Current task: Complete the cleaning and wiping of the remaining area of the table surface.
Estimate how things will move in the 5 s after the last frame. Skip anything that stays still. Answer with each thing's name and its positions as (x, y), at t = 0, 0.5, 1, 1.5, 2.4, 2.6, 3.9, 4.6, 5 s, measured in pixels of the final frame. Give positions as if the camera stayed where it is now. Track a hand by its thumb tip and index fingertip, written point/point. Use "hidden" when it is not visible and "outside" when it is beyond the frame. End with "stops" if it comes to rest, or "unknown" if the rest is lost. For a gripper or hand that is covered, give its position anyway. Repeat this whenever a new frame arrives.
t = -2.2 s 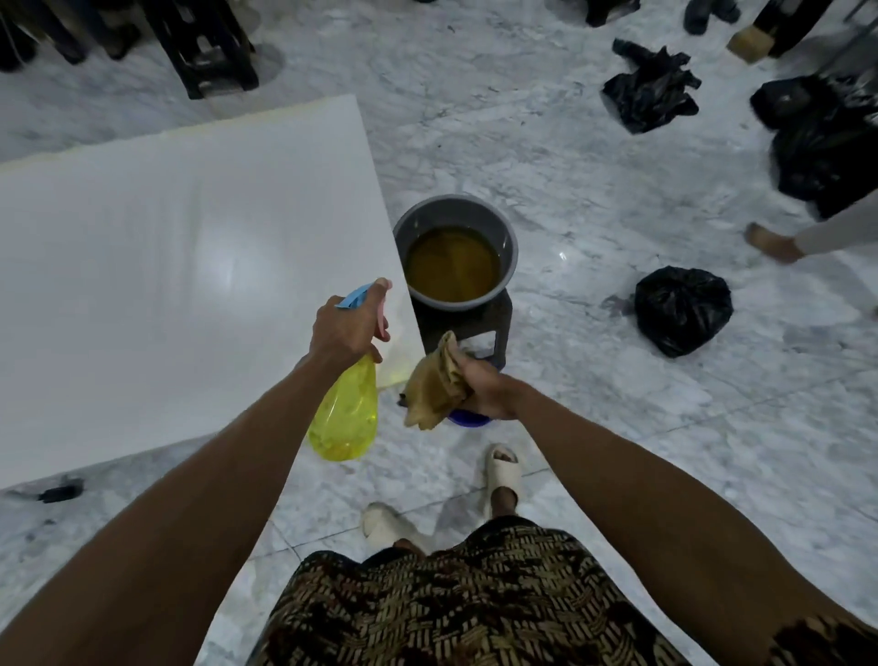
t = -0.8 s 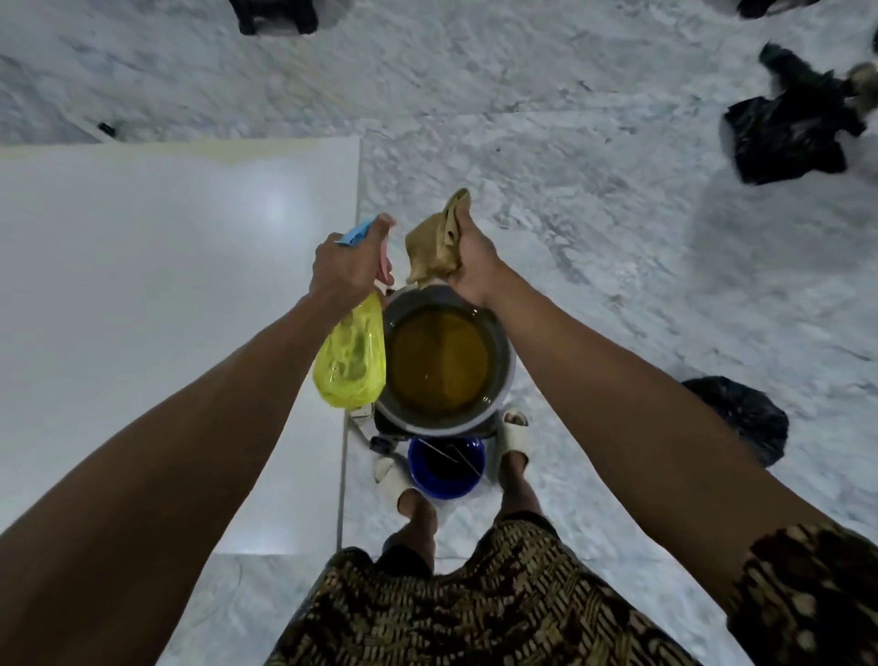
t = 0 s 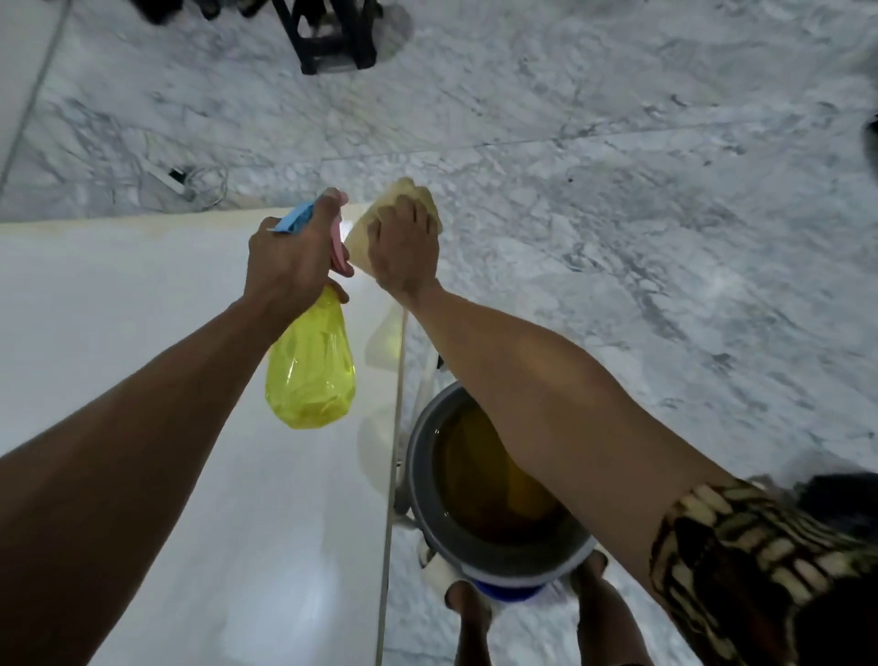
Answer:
yellow spray bottle: (311, 343) (335, 339) (334, 374) (290, 483) outside outside outside outside outside
folded tan cleaning cloth: (388, 221) (399, 204) (392, 236) (381, 326) (364, 477) (364, 519) outside outside outside
left hand: (336, 187)/(333, 220) (375, 184)/(361, 210) (376, 221)/(357, 249) (329, 342)/(341, 341) (330, 633)/(310, 562) outside/(311, 606) outside outside outside
right hand: (377, 229)/(389, 223) (364, 238)/(391, 206) (354, 276)/(387, 236) (351, 352)/(376, 317) (325, 526)/(358, 475) (315, 570)/(355, 517) outside outside outside

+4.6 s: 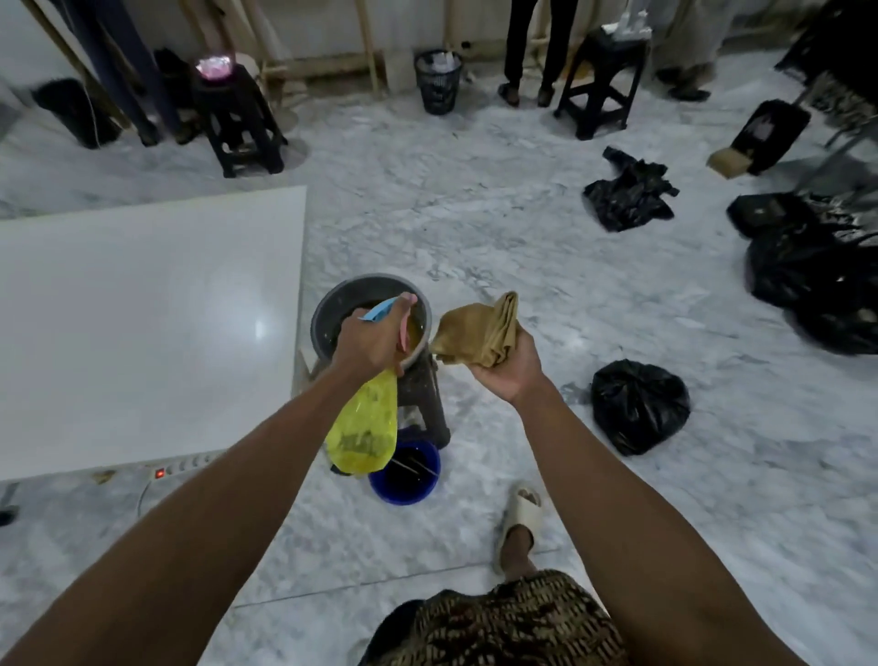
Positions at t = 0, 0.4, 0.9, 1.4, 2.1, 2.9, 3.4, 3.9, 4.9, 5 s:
yellow spray bottle: (366, 409) (483, 294) (502, 184) (434, 140) (263, 92) (36, 88) outside outside outside outside
folded tan cleaning cloth: (476, 332) (576, 239) (573, 140) (453, 88) (229, 54) outside outside outside outside outside
left hand: (406, 292)/(392, 324) (515, 193)/(512, 231) (521, 114)/(518, 156) (420, 84)/(429, 116) (205, 46)/(228, 79) outside outside outside outside outside
right hand: (503, 314)/(466, 315) (596, 226)/(569, 230) (588, 126)/(568, 124) (460, 75)/(446, 83) (217, 32)/(214, 65) outside outside outside outside outside

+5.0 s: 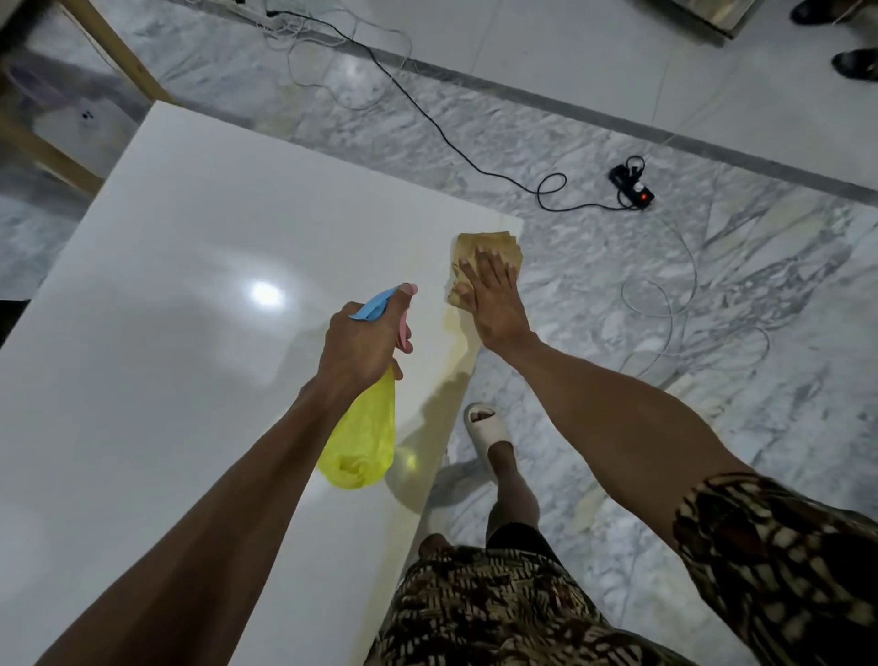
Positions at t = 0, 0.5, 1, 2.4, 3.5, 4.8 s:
yellow spray bottle: (361, 419) (302, 576) outside outside outside outside
folded tan cleaning cloth: (484, 265) (442, 392) (390, 521) outside outside outside
left hand: (408, 287)/(408, 324) (353, 434)/(360, 466) (280, 649)/(301, 648) outside outside outside
right hand: (466, 286)/(467, 263) (414, 420)/(423, 383) (365, 559)/(370, 515) outside outside outside

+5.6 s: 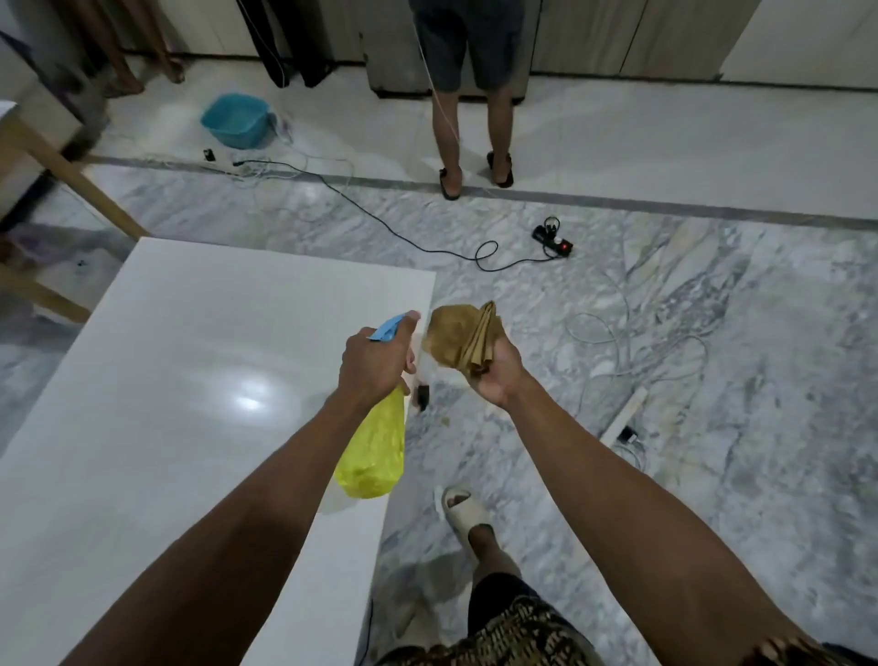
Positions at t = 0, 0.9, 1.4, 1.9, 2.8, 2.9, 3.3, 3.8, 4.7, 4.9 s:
yellow spray bottle: (375, 433) (330, 349) (340, 351) (336, 374) outside outside outside outside outside hidden
folded tan cleaning cloth: (462, 336) (417, 277) (418, 278) (412, 308) (364, 510) (360, 537) outside outside outside outside
left hand: (417, 312)/(412, 364) (355, 260)/(359, 292) (371, 265)/(375, 291) (373, 283)/(375, 305) (305, 556)/(310, 588) (290, 596)/(298, 625) outside outside outside outside
right hand: (494, 315)/(455, 324) (388, 278)/(417, 260) (400, 282)/(412, 266) (393, 316)/(402, 300) (340, 535)/(352, 497) (332, 568)/(344, 528) outside/(310, 663) outside outside outside

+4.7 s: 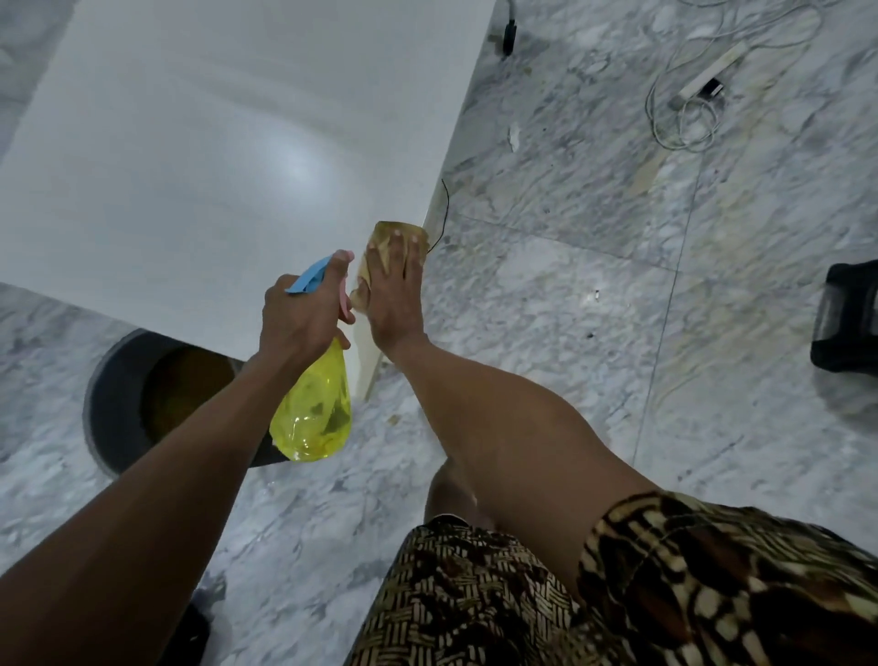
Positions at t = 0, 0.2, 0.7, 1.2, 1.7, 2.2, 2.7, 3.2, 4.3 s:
yellow spray bottle: (314, 389) (285, 437) (198, 500) (109, 592) outside outside outside outside outside
folded tan cleaning cloth: (391, 258) (381, 289) (358, 365) (251, 526) (66, 483) outside outside outside (23, 230)
left hand: (344, 251)/(353, 289) (313, 293)/(322, 331) (255, 371)/(248, 422) (116, 437)/(152, 470) outside outside outside outside outside
right hand: (366, 276)/(377, 249) (354, 309)/(365, 281) (337, 392)/(350, 359) (241, 486)/(239, 497) (26, 424)/(45, 465) outside outside outside outside/(50, 221)

